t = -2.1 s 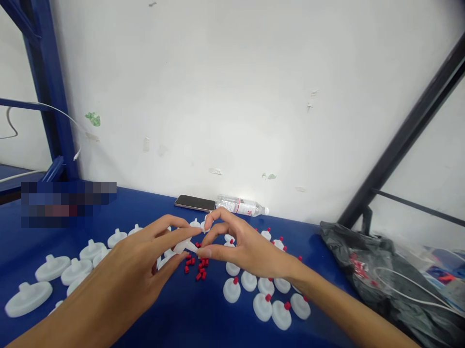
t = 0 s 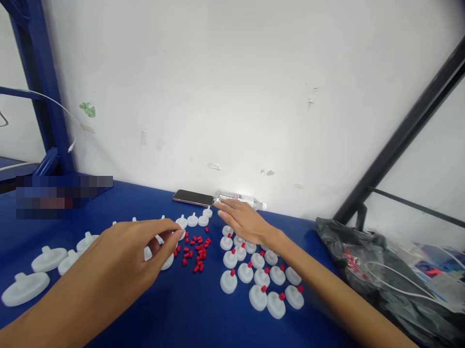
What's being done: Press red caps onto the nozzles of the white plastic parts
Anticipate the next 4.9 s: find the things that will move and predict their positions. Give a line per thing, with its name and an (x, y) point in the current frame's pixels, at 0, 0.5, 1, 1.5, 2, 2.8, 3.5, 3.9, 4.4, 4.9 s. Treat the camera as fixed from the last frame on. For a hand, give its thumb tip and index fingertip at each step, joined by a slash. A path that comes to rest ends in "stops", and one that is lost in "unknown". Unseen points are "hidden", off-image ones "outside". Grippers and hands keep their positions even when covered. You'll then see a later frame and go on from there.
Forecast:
white plastic nozzle part: (208, 213) (211, 206) (181, 226) (182, 233) (174, 228) (173, 230) (176, 218) (177, 218) (183, 229) (182, 231)
small red cap: hidden hidden hidden hidden hidden hidden (179, 235) (185, 236) (187, 249) (184, 241)
left hand: (180, 229)/(178, 239) (179, 232)/(182, 238) (182, 233)/(182, 223) (179, 240)/(177, 230) (179, 228)/(182, 220) (186, 230)/(192, 231) (185, 236)/(191, 229) (188, 237)/(194, 221) (183, 247)/(202, 231) (184, 241)/(191, 227)
right hand: (220, 212)/(214, 206) (215, 204)/(211, 210) (203, 213)/(197, 212) (213, 237)/(209, 242) (197, 225)/(194, 215) (174, 240)/(186, 216) (194, 210)/(188, 212) (184, 238)/(168, 213) (185, 228)/(171, 223) (179, 231)/(168, 213)

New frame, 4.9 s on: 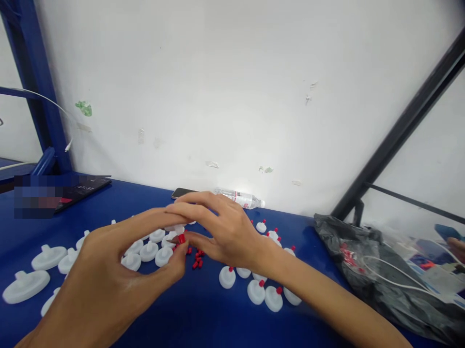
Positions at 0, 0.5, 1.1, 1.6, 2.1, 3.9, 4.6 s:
white plastic nozzle part: (179, 227) (196, 210) (217, 229) stops
white plastic nozzle part: hidden hidden (178, 227) (184, 225) (163, 232) (173, 224) (187, 235)
small red cap: (182, 238) (199, 205) hidden hidden hidden hidden hidden
left hand: (182, 238)/(189, 224) (169, 222)/(171, 195) (180, 223)/(176, 229) (191, 227)/(185, 201) (175, 225)/(173, 227) (184, 231)/(185, 222) (198, 251)/(202, 228)
right hand: (177, 228)/(166, 210) (188, 222)/(189, 210) (203, 214)/(197, 215) (194, 214)/(178, 222) (205, 212)/(206, 215) (170, 240)/(177, 220) (172, 254)/(165, 222)

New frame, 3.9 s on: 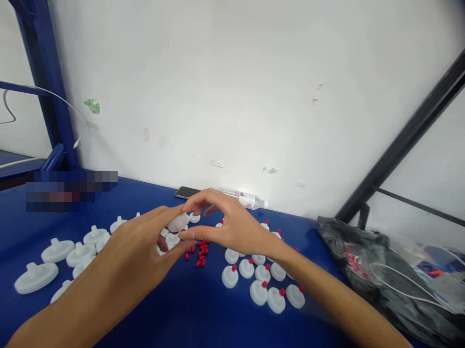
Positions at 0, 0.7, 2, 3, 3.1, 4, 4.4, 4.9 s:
white plastic nozzle part: (178, 222) (192, 234) (206, 220) (233, 222) hidden hidden hidden hidden
white plastic nozzle part: hidden hidden hidden hidden hidden (178, 232) (182, 230) (184, 216)
left hand: (189, 229)/(189, 220) (203, 249)/(207, 227) (194, 225)/(195, 213) unknown
right hand: (175, 238)/(182, 218) (178, 252)/(171, 219) (192, 224)/(192, 225) (232, 223)/(230, 225) (228, 222)/(225, 225) (198, 231)/(197, 232) (194, 233)/(194, 224) (182, 234)/(188, 204)

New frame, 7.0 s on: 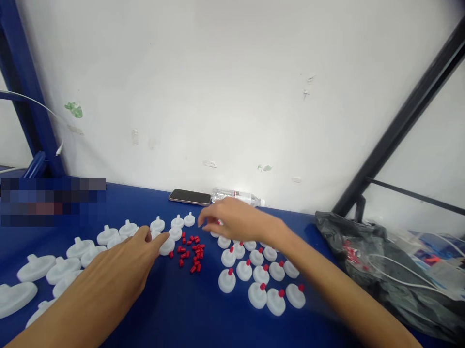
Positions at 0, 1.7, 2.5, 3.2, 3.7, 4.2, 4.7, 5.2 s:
white plastic nozzle part: (167, 246) (169, 272) (173, 254) (176, 246) (176, 245) (179, 229) (176, 224) (173, 232)
small red cap: hidden hidden hidden hidden hidden hidden (180, 242) (181, 257)
right hand: (206, 228)/(200, 231) (178, 273)/(184, 271) (167, 257)/(186, 237) (148, 233)/(154, 242) (151, 240)/(151, 238) (168, 229)/(159, 213) (171, 218)/(163, 188) (171, 225)/(146, 216)

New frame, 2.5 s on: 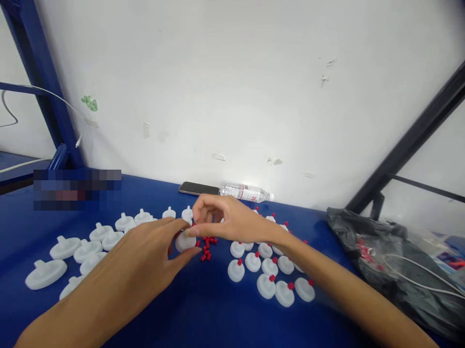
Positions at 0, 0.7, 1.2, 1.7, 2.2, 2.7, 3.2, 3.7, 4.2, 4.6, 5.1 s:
white plastic nozzle part: (185, 242) (188, 234) (188, 233) (192, 217) (190, 212) (188, 219) (186, 220) (214, 191) (221, 209) (217, 215) (215, 228)
small red cap: hidden hidden hidden hidden (193, 230) (194, 244) (193, 243) (208, 191) hidden hidden hidden
left hand: (191, 241)/(183, 249) (190, 231)/(180, 242) (187, 236)/(179, 241) unknown
right hand: (180, 243)/(197, 226) (163, 220)/(167, 230) (165, 227)/(165, 226) (182, 216)/(172, 202) (185, 206)/(176, 177) (185, 213)/(162, 203) (182, 211)/(156, 199) (200, 198)/(200, 200) (215, 208)/(215, 208) (213, 212)/(213, 211) (216, 233)/(214, 235)

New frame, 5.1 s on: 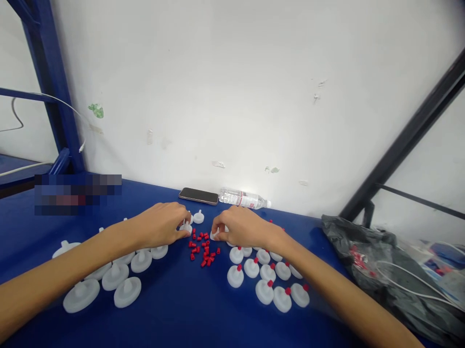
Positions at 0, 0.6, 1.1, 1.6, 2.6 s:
white plastic nozzle part: (216, 234) (217, 220) (217, 226) stops
white plastic nozzle part: (186, 229) (188, 221) (189, 212) stops
small red cap: hidden hidden hidden (214, 253) (208, 210)
left hand: (187, 234)/(186, 224) (189, 230)/(191, 217) (195, 221)/(195, 209) stops
right hand: (216, 239)/(214, 241) (213, 218)/(214, 219) (219, 212)/(216, 210) (219, 251)/(219, 253) (205, 215)/(206, 215)

